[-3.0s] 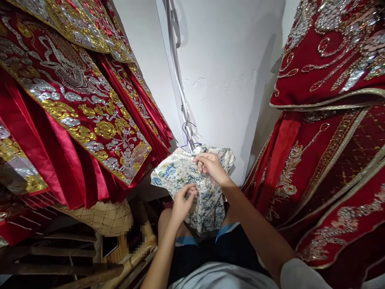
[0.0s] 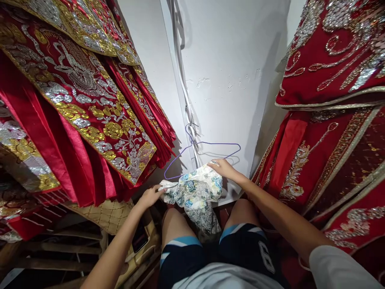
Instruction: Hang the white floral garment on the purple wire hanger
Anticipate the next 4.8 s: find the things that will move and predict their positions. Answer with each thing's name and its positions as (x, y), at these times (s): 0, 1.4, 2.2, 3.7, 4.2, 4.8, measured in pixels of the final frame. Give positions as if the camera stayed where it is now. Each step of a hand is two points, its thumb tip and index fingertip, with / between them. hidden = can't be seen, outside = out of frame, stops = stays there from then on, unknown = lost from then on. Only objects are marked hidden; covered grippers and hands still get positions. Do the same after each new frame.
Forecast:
white floral garment: (197, 195) (202, 190) (206, 186) (205, 183) (169, 227) (204, 179)
purple wire hanger: (199, 153) (198, 152) (197, 152) (197, 146) (153, 188) (211, 143)
left hand: (166, 192)/(163, 191) (166, 162)/(171, 158) (165, 156)/(166, 158) (168, 158)/(166, 158) (159, 154)/(174, 163) (158, 169)/(178, 168)
right hand: (208, 165)/(213, 171) (230, 162)/(224, 150) (232, 161)/(229, 163) (237, 140)/(232, 140) (206, 180)/(198, 171) (243, 152)/(238, 155)

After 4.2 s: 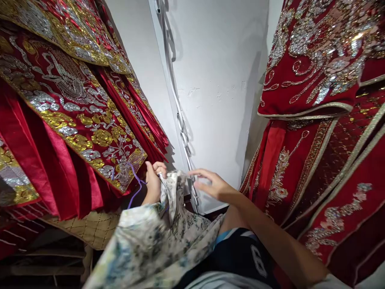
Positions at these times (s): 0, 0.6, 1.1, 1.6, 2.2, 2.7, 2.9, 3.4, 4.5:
white floral garment: (159, 237) (196, 185) (191, 188) (191, 191) (189, 189) (188, 189) (188, 189) (189, 187) (192, 187)
purple wire hanger: (143, 197) (201, 150) (189, 154) stops
left hand: (151, 161)/(166, 170) (150, 177)/(170, 174) (177, 190)/(171, 184) (177, 195)/(168, 188) (184, 195)/(177, 188) (184, 196)/(178, 191) (183, 197)/(176, 193) (194, 209)/(195, 209) (191, 159)/(192, 164)
right hand: (196, 187)/(190, 177) (232, 158)/(228, 161) (223, 153)/(219, 156) (236, 160)/(233, 164) (195, 192)/(198, 204) (192, 205)/(194, 211) (195, 205)/(198, 214) (193, 207)/(196, 216) (194, 162)/(195, 170)

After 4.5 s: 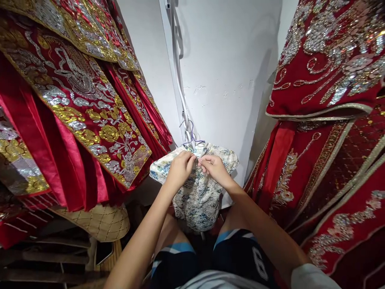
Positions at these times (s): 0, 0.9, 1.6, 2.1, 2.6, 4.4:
white floral garment: (195, 185) (202, 184) (201, 180) (194, 206) (199, 212) (204, 195)
left hand: (195, 157)/(196, 161) (175, 183)/(177, 189) (177, 184)/(175, 186) (178, 183)/(178, 181) (185, 185)/(190, 194) (169, 195)/(172, 197)
right hand: (198, 160)/(199, 167) (206, 189)/(207, 197) (206, 199)/(210, 209) (202, 206)/(206, 216) (201, 192)/(200, 192) (228, 153)/(227, 156)

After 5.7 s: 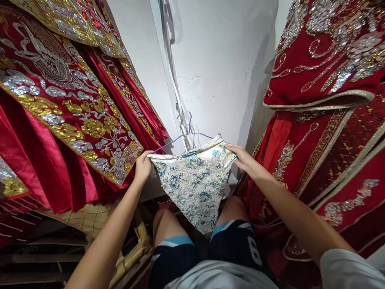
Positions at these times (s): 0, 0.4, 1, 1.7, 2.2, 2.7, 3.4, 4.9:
white floral garment: (196, 181) (195, 177) (201, 180) hidden hidden (188, 189) (186, 186) (186, 181)
purple wire hanger: (191, 143) (193, 138) (204, 138) hidden hidden (179, 150) stops
left hand: (149, 157)/(156, 154) (152, 146)/(161, 142) (165, 133)/(166, 127) unknown
right hand: (224, 145)/(223, 145) (228, 135)/(226, 138) (238, 145)/(235, 147) (210, 225)/(198, 235) (213, 203)/(207, 212) (197, 194)/(199, 209) (203, 195)/(207, 205) (198, 199)/(200, 207)

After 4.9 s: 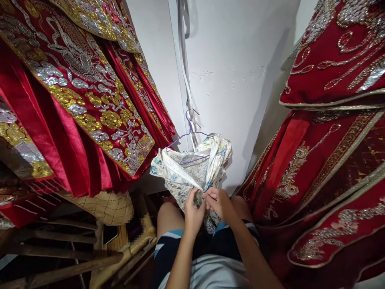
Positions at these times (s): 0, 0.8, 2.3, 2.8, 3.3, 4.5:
white floral garment: (192, 177) (193, 175) (193, 167) (205, 175) (209, 198) (194, 193)
left hand: (202, 197)/(199, 191) (203, 197)/(205, 202) (147, 144)/(148, 144) (174, 177)/(174, 180) (202, 178)/(202, 178) (164, 173)/(161, 177)
right hand: (204, 195)/(205, 203) (205, 147)/(204, 152) (199, 164)/(204, 169) (208, 177)/(208, 181) (204, 182)/(200, 186) (213, 161)/(220, 165)

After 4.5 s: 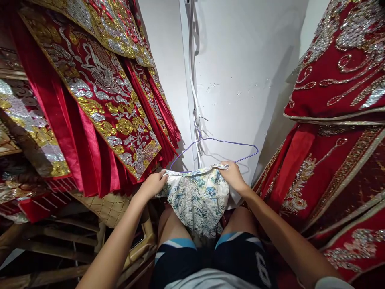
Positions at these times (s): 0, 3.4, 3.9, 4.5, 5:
white floral garment: (197, 199) (197, 191) (200, 183) (201, 191) (196, 193)
purple wire hanger: (206, 151) (210, 157) (211, 147) (202, 157) (201, 157)
right hand: (217, 168)/(224, 172) (249, 160)/(244, 164) (244, 158)/(242, 156) (246, 184)/(251, 180) (202, 197)/(204, 209)

